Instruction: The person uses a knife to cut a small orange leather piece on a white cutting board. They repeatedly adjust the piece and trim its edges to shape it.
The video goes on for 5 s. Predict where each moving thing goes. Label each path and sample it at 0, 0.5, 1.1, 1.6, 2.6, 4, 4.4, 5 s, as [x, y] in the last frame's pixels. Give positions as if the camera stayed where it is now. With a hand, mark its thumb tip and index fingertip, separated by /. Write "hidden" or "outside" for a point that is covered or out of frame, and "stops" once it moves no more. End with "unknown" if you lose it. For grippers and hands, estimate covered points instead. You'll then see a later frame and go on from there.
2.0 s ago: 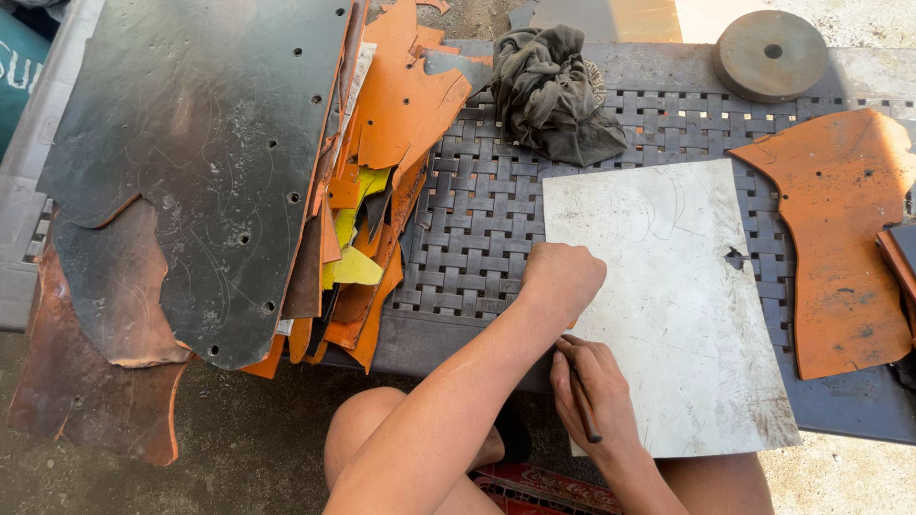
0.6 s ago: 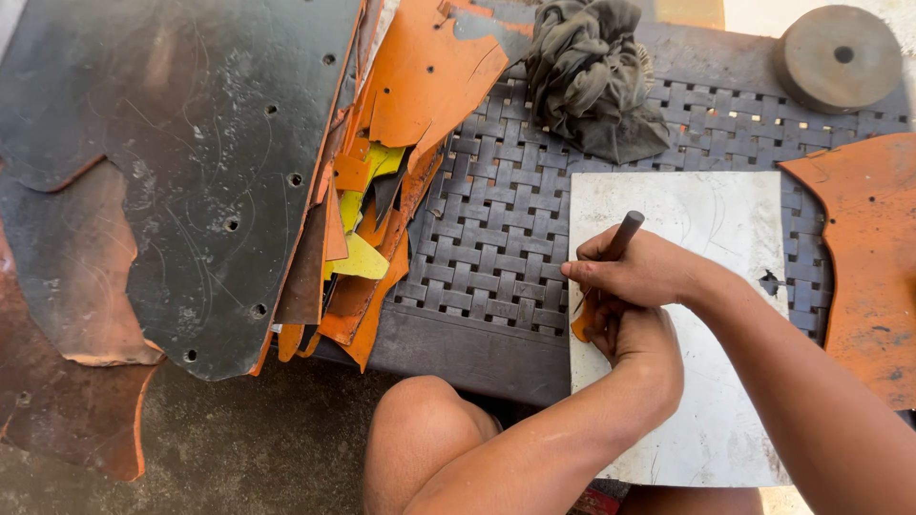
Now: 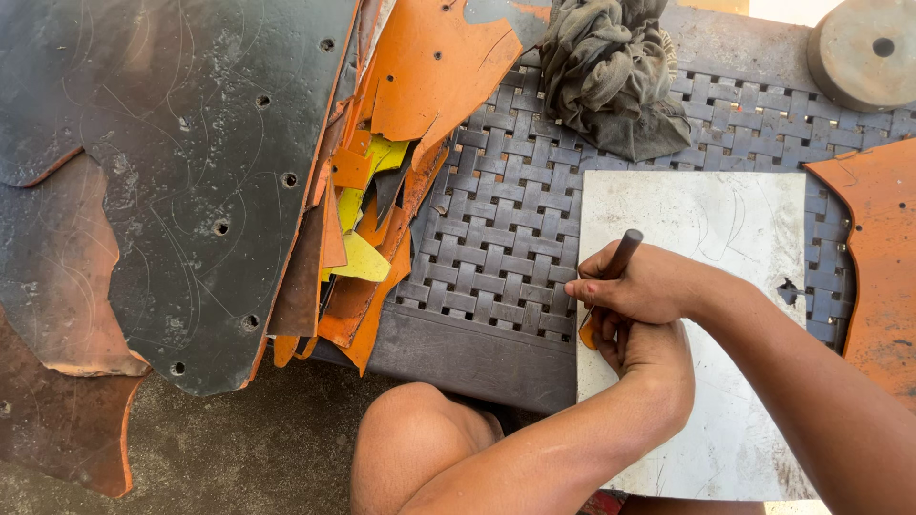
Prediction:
small curved orange leather piece: [588, 330] [597, 307] [596, 308] [591, 299] [629, 337] [655, 305] stops
wooden-handled pointed tool (awl): [613, 269] [633, 216] [636, 217] [712, 208] [743, 399] [694, 374] stops
left hand: [602, 347]/[609, 350] [596, 334]/[596, 328] [604, 341]/[599, 336] [632, 331]/[614, 323] [605, 320]/[625, 303] [635, 338]/[648, 293] stops
right hand: [566, 289]/[595, 310] [583, 216]/[598, 244] [590, 217]/[601, 250] [658, 205]/[688, 235] [741, 366]/[734, 366] [645, 359]/[659, 320] stops

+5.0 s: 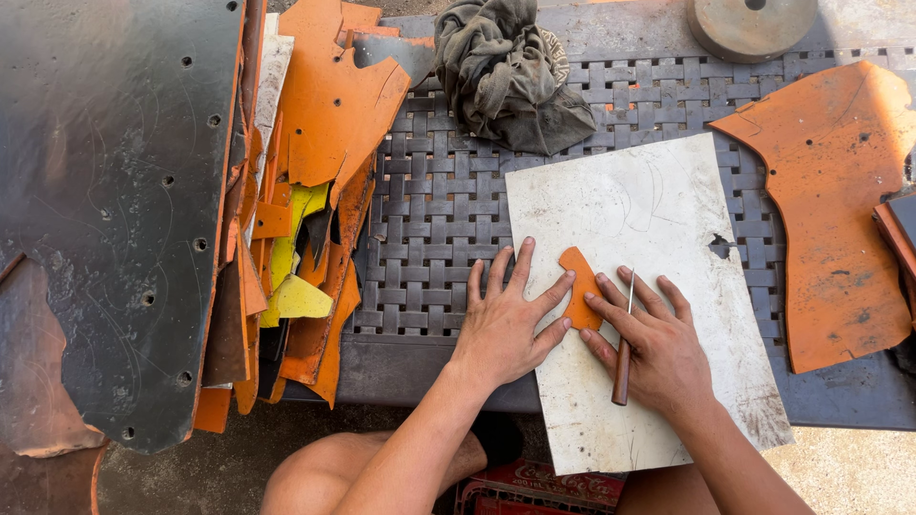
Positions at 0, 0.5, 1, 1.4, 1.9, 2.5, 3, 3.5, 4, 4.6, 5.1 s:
wooden-handled pointed tool (awl): [625, 348] [625, 348] [625, 348] [624, 347] [623, 349] [617, 352] [620, 356] [693, 341] [657, 303] [658, 253] [650, 252]
left hand: [570, 325]/[573, 280] [540, 303]/[574, 279] [540, 305]/[573, 281] [537, 304]/[575, 281] [543, 305]/[575, 280] [572, 326]/[571, 293] [564, 317]/[562, 315] [562, 315]/[560, 295] [566, 314]/[562, 312] [566, 301]/[576, 261] [563, 303]/[579, 260]
right hand: [581, 340]/[588, 301] [583, 340]/[589, 302] [578, 347]/[587, 310] [575, 347]/[587, 306] [576, 345]/[587, 307] [578, 349]/[586, 304] [573, 351]/[582, 313] [676, 306]/[652, 273] [625, 266]/[620, 264] [617, 230]/[602, 249] [607, 232]/[595, 249]

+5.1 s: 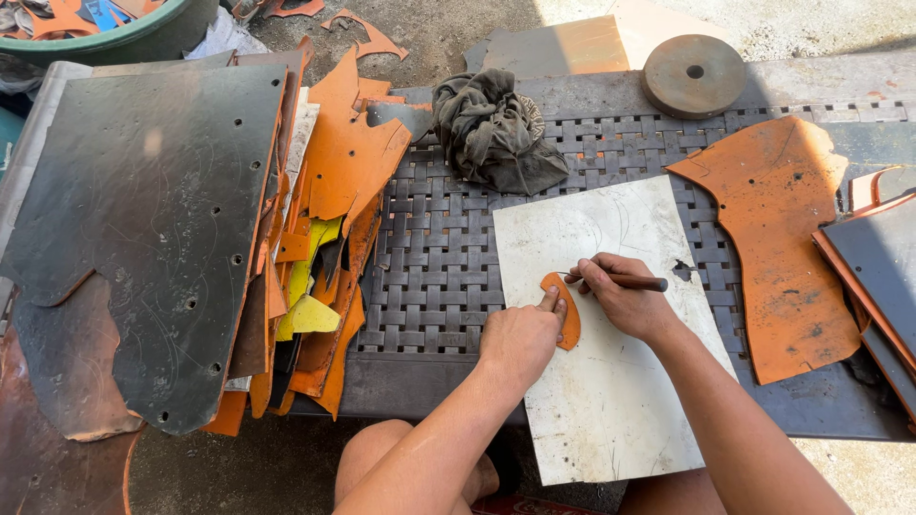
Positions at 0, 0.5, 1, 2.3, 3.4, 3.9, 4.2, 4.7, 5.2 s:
small curved orange leather piece: [567, 309] [566, 306] [568, 309] [560, 295] [550, 328] [551, 310] [550, 308] [553, 311] [555, 317]
wooden-handled pointed tool (awl): [620, 279] [617, 285] [652, 388] [680, 290] [523, 275] [548, 231] [547, 228] [580, 224] [700, 312]
left hand: [549, 326]/[561, 289] [544, 316]/[551, 285] [541, 321]/[554, 288] [580, 351]/[578, 341] [585, 372]/[581, 344] [569, 373]/[564, 356] [570, 374]/[562, 352] [574, 361]/[566, 341] [546, 370]/[535, 367]
right hand: [582, 263]/[574, 279] [581, 266]/[581, 289] [624, 349]/[598, 359] [625, 259]/[625, 278] [519, 291]/[545, 293] [512, 241]/[538, 266] [515, 241]/[541, 264] [548, 226]/[566, 256] [669, 274]/[667, 276]

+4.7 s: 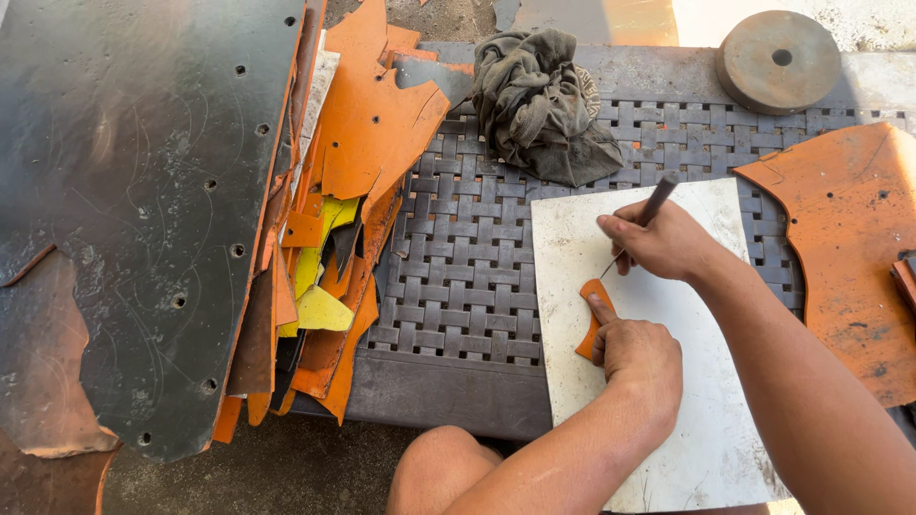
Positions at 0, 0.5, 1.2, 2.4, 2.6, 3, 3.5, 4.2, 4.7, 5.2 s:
small curved orange leather piece: [597, 319] [599, 326] [623, 341] [654, 312] stops
wooden-handled pointed tool (awl): [641, 220] [778, 343] [762, 329] [700, 353] stops
left hand: [618, 380]/[609, 355] [584, 386]/[569, 380] [577, 342]/[585, 309] [640, 346]/[638, 301] [639, 347]/[638, 302] [637, 347]/[638, 301] [638, 347]/[638, 303] [606, 330]/[637, 305] [609, 334]/[638, 305] [634, 353]/[634, 306]
right hand: [602, 219]/[617, 255] [748, 295]/[739, 295] [735, 293]/[736, 284] [649, 367]/[665, 308] [650, 368]/[662, 309] [648, 367]/[662, 309] [645, 369]/[659, 309] [647, 370]/[660, 310] [645, 369]/[660, 310] [653, 370]/[663, 312]

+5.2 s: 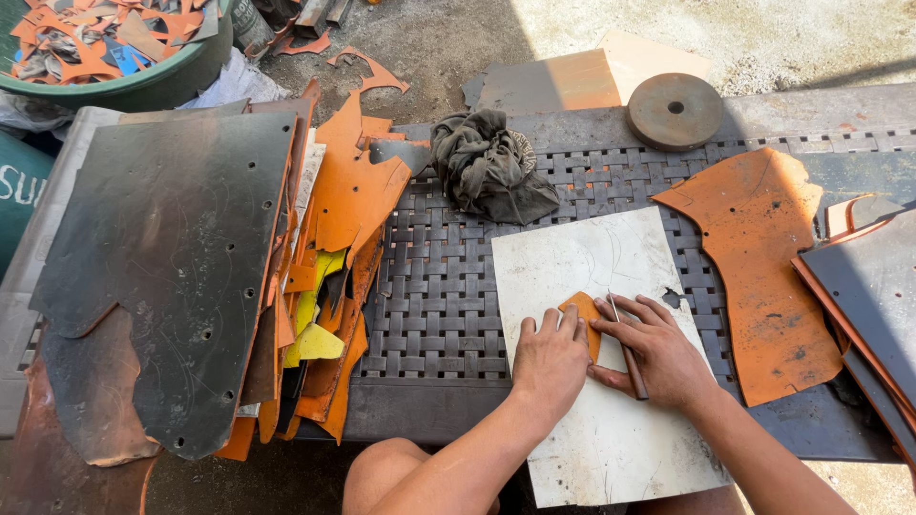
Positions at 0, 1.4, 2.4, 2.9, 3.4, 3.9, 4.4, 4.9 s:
small curved orange leather piece: [588, 320] [584, 313] [578, 341] [566, 339] [577, 354] [577, 350] [581, 356] [582, 340]
wooden-handled pointed tool (awl): [627, 352] [663, 403] hidden hidden hidden hidden [600, 424] [595, 426]
left hand: [577, 361]/[574, 321] [566, 344]/[566, 331] [565, 345]/[562, 322] [551, 341]/[553, 322] [562, 349]/[562, 328] [566, 348]/[564, 331] [567, 338]/[571, 334] [566, 338]/[568, 342]
right hand: [592, 372]/[594, 323] [642, 368]/[619, 383] outside unknown

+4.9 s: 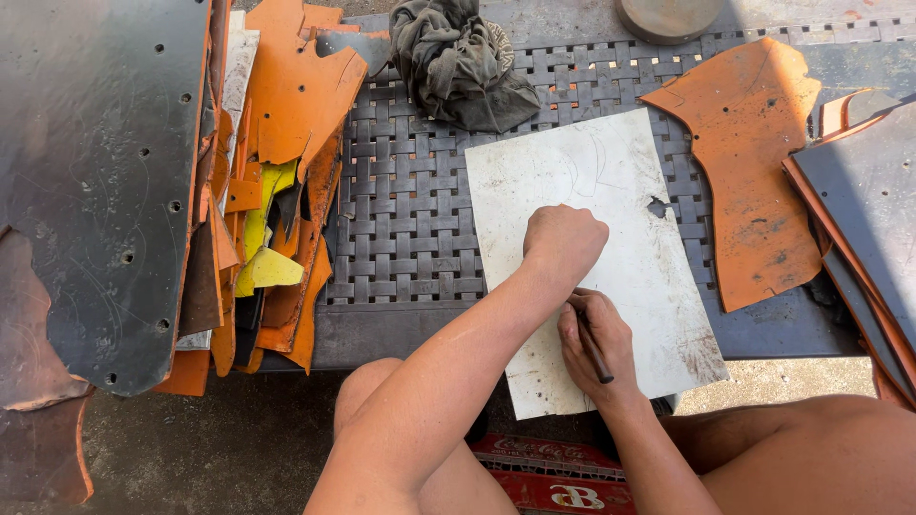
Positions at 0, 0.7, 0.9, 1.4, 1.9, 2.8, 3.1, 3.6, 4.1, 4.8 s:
small curved orange leather piece: [577, 253] [578, 229] [579, 222] [573, 232] stops
wooden-handled pointed tool (awl): [590, 340] [745, 229] [630, 265] [618, 274] [612, 272] stops
left hand: [559, 252]/[562, 256] [560, 244]/[564, 249] [563, 252]/[558, 255] [569, 263]/[559, 234] [567, 272]/[555, 245] [541, 268]/[560, 236] [548, 263]/[560, 235] [563, 265]/[556, 234] [568, 267]/[554, 237] [560, 257]/[554, 233]
right hand: [565, 306]/[571, 306] [699, 187]/[706, 189] [603, 254]/[617, 240] [585, 271]/[603, 258] [579, 272]/[596, 259] [581, 274]/[598, 257] [579, 275]/[596, 257] stops

